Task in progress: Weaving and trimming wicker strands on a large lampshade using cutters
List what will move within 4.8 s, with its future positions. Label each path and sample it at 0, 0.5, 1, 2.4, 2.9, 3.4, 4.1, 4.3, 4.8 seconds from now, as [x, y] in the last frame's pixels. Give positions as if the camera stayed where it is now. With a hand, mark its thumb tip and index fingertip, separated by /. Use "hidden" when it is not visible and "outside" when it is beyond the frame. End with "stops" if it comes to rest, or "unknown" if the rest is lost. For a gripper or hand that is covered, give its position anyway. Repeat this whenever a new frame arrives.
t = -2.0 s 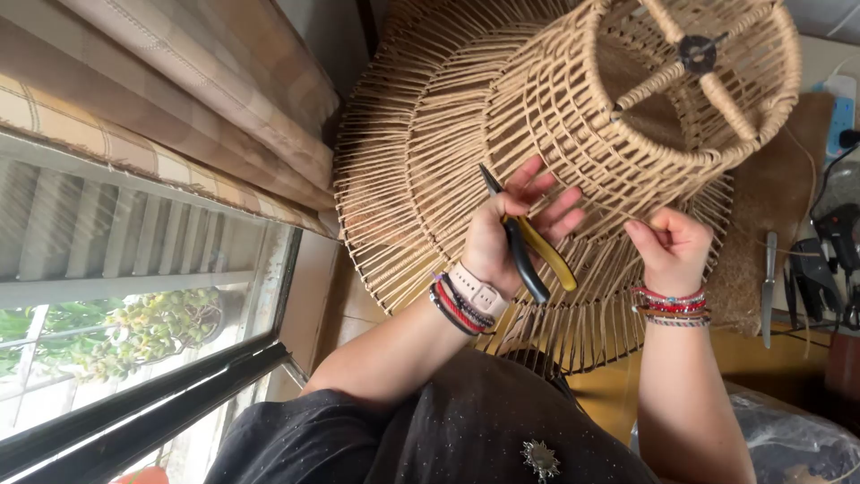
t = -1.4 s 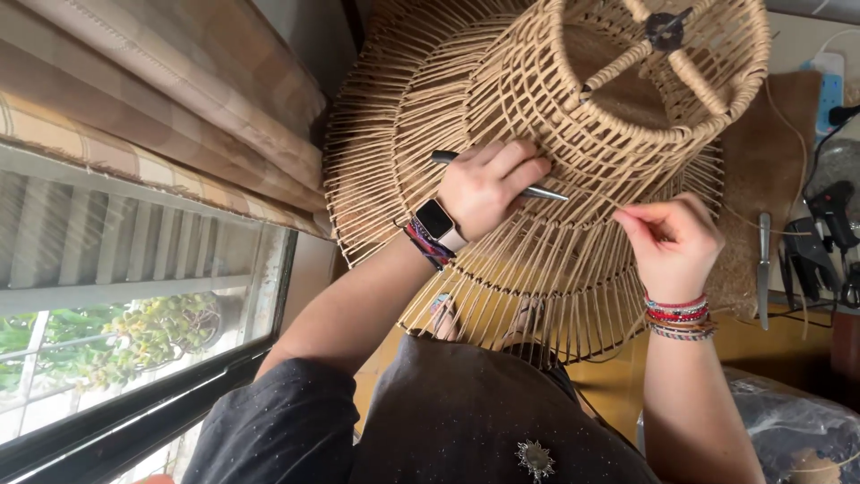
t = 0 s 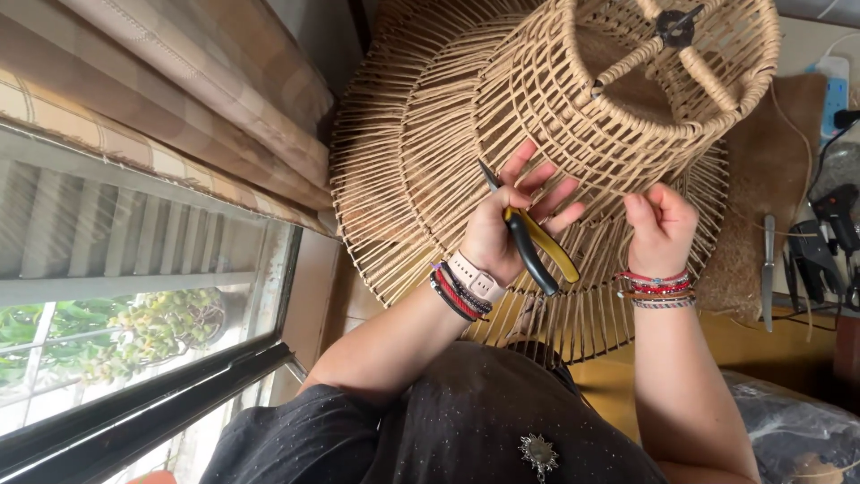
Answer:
yellow and black pliers: [524, 229] [515, 231] [505, 253] [680, 333] [617, 336] [662, 328] [701, 273] [727, 201] [648, 246]
long wicker weaving strand: [625, 196] [627, 192] [629, 195] [661, 275] [643, 257] [646, 237] [633, 238] [671, 248] [619, 231]
left hand: [532, 206]/[535, 145] [528, 208]/[535, 148] [513, 228]/[522, 191] [657, 346]/[672, 329] [627, 333]/[644, 315] [653, 337]/[667, 317] [608, 288]/[614, 278] [567, 275]/[571, 272] [599, 221]/[589, 220]
right hand: [627, 192]/[636, 221] [631, 186]/[636, 218] [648, 193]/[642, 209] [717, 303]/[721, 300] [712, 270]/[705, 264] [681, 290]/[672, 289] [695, 308]/[669, 294] [730, 237]/[717, 223] [653, 285]/[635, 285]

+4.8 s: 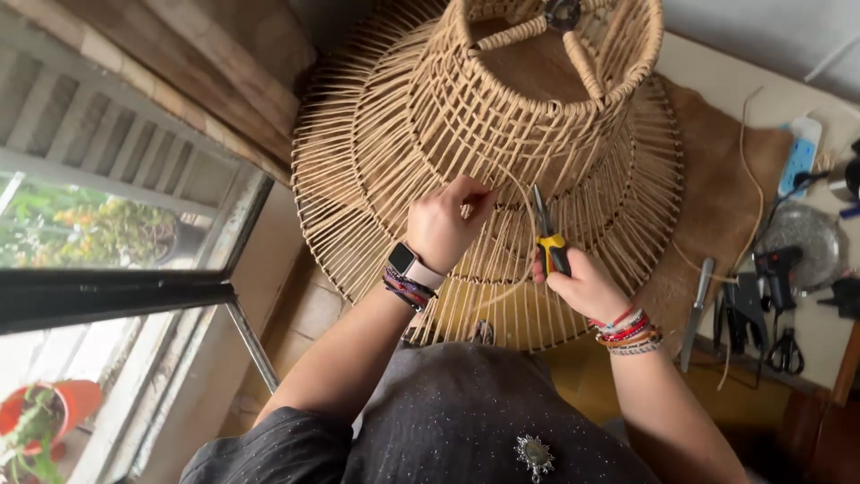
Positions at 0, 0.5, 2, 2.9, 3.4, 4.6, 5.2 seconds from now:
yellow and black pliers: [550, 242] [530, 241] [485, 245] [456, 227] [524, 279] [527, 256] [593, 269]
long wicker weaving strand: [527, 222] [511, 203] [402, 223] [446, 155] [490, 208] [439, 166] [531, 215]
left hand: [495, 200]/[485, 196] [500, 195]/[492, 193] [507, 70]/[502, 73] [435, 159]/[427, 159] [442, 162]/[445, 154] [481, 200]/[468, 199] [498, 204]/[483, 199]
right hand: [545, 280]/[531, 277] [529, 278]/[510, 276] [476, 260]/[473, 258] [446, 262]/[430, 249] [509, 300]/[529, 287] [523, 291]/[515, 277] [586, 295]/[591, 270]

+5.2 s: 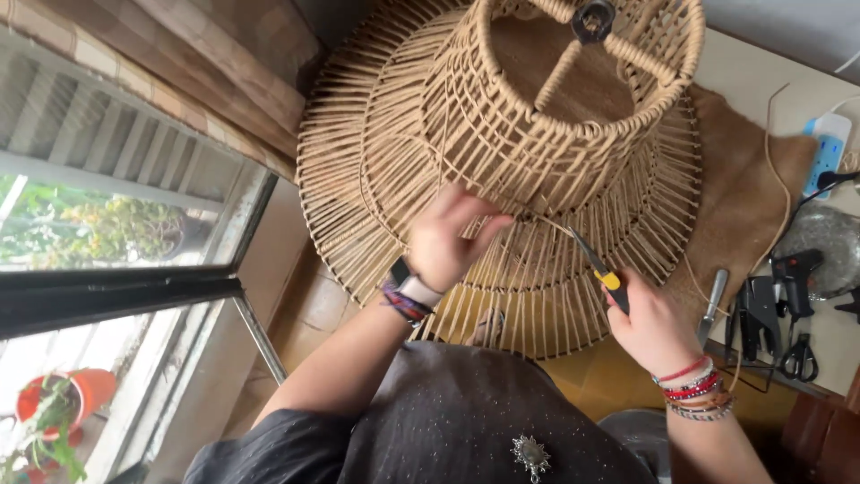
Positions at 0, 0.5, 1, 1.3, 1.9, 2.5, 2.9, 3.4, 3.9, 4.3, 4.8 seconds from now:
yellow and black pliers: [607, 278] [573, 250] [619, 267] [606, 240] [689, 237] [544, 274] [506, 144] [479, 135] [479, 135] [476, 135] [392, 181]
long wicker weaving strand: [544, 221] [485, 201] [575, 223] [561, 202] [629, 188] [642, 211] [613, 187] [667, 192] [590, 205] [585, 202] [581, 198]
left hand: [512, 219]/[497, 213] [537, 213]/[524, 218] [582, 231]/[572, 221] [567, 215]/[553, 219] [596, 177]/[600, 123] [557, 268]/[568, 273] [500, 150]/[544, 100] [466, 150]/[533, 109] [456, 145]/[530, 110] [457, 147]/[536, 110] [402, 159]/[413, 122]
right hand: [600, 305]/[605, 278] [585, 285]/[563, 279] [629, 299]/[625, 286] [624, 278]/[601, 273] [672, 254]/[686, 255] [599, 299]/[602, 256] [646, 195]/[637, 193] [721, 213]/[708, 218] [618, 203]/[623, 201] [611, 206]/[611, 203] [592, 197]/[595, 198]

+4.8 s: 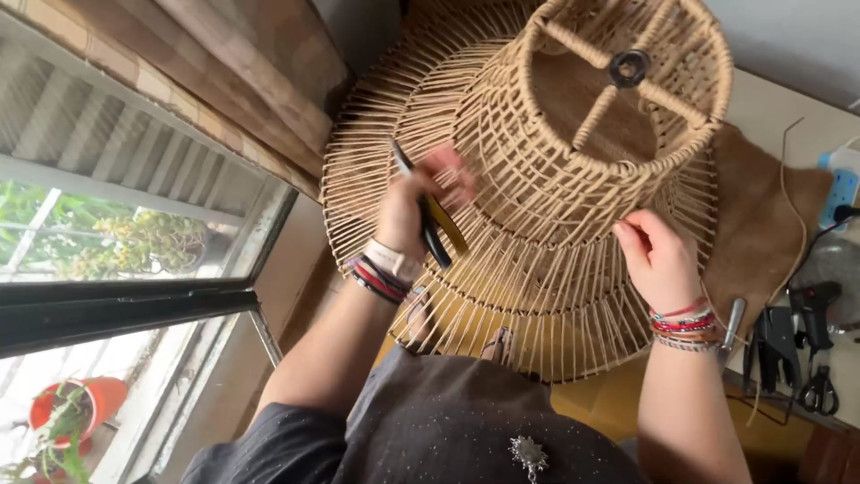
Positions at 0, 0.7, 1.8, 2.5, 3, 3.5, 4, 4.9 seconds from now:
yellow and black pliers: [430, 208] [457, 225] [518, 278] [531, 280] [543, 280] [494, 292] [473, 281] [414, 152]
large wicker lampshade: [537, 175] [514, 161] [515, 178] [527, 197] [533, 198] [540, 200] [533, 183] [551, 180]
long wicker weaving strand: [611, 229] [613, 230] [628, 265] [632, 257] [631, 253] [649, 224] [677, 281] [677, 281]
left hand: [440, 187]/[454, 153] [464, 205]/[486, 161] [521, 254]/[521, 201] [534, 263]/[529, 203] [545, 261]/[528, 200] [496, 268]/[494, 225] [480, 261]/[456, 226] [433, 156]/[441, 126]
right hand: [620, 228]/[623, 229] [621, 221]/[640, 245] [620, 219]/[658, 243] [629, 207]/[661, 232] [634, 199]/[655, 220] [663, 213]/[673, 203] [598, 183]/[637, 164] [561, 203]/[583, 198]

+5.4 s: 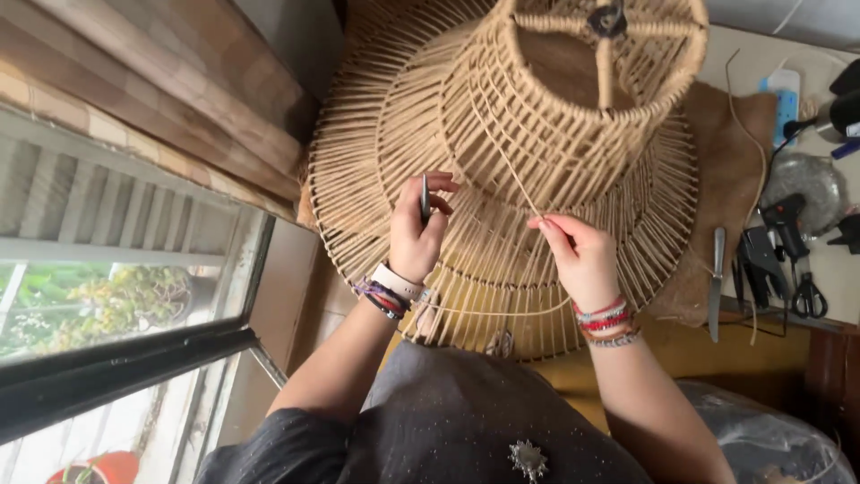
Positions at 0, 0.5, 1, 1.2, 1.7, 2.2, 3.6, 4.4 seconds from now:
yellow and black pliers: [426, 204] [506, 264] [511, 275] [529, 285] [497, 272] [582, 259] [554, 256] [547, 240]
long wicker weaving strand: [537, 218] [595, 272] [564, 261] [554, 267] [530, 230] [497, 214] [511, 207] [505, 185]
left hand: [436, 218]/[452, 188] [506, 282]/[524, 269] [498, 307]/[520, 281] [516, 313]/[534, 287] [524, 273]/[546, 222] [487, 211]/[495, 198] [496, 178]/[484, 173] [506, 202]/[499, 203]
right hand: [544, 223]/[538, 222] [664, 288]/[663, 285] [596, 270]/[596, 264] [568, 270]/[568, 268] [554, 277]/[554, 257] [571, 299]/[551, 289] [555, 285]/[560, 265] [563, 280]/[533, 263]

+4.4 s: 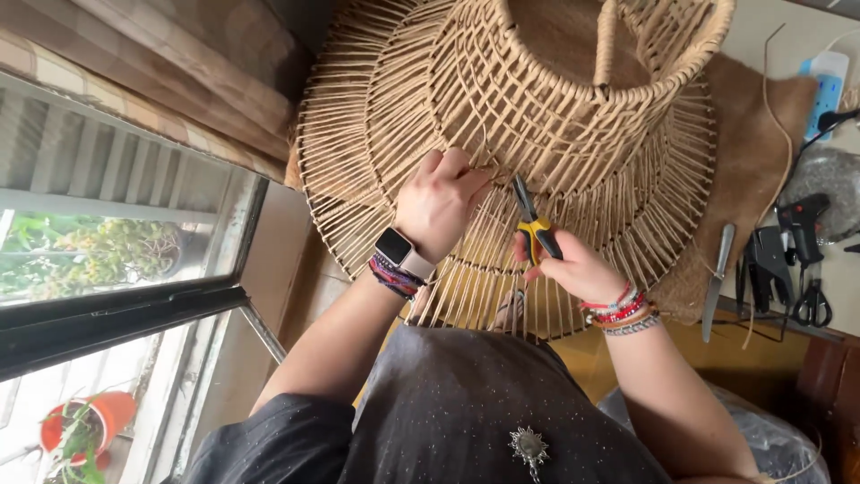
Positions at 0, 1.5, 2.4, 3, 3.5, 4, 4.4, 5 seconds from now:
yellow and black pliers: [533, 226] [577, 234] [582, 231] [667, 232] [619, 214] [679, 204] [645, 197] [636, 182]
long wicker weaving strand: [490, 164] [485, 173] [457, 172] [608, 186] [493, 184] [608, 163] [532, 186] [608, 167]
left hand: [489, 183]/[482, 184] [526, 191]/[521, 189] [543, 194]/[536, 197] [591, 204]/[587, 194] [579, 191]/[566, 198] [619, 195]/[612, 183] [606, 187]/[594, 188] [626, 175]/[612, 169]
right hand: [545, 270]/[516, 249] [586, 269]/[566, 254] [601, 268]/[567, 256] [664, 256]/[664, 243] [644, 248]/[603, 230] [682, 232]/[678, 220] [669, 228]/[635, 210] [658, 207]/[635, 187]

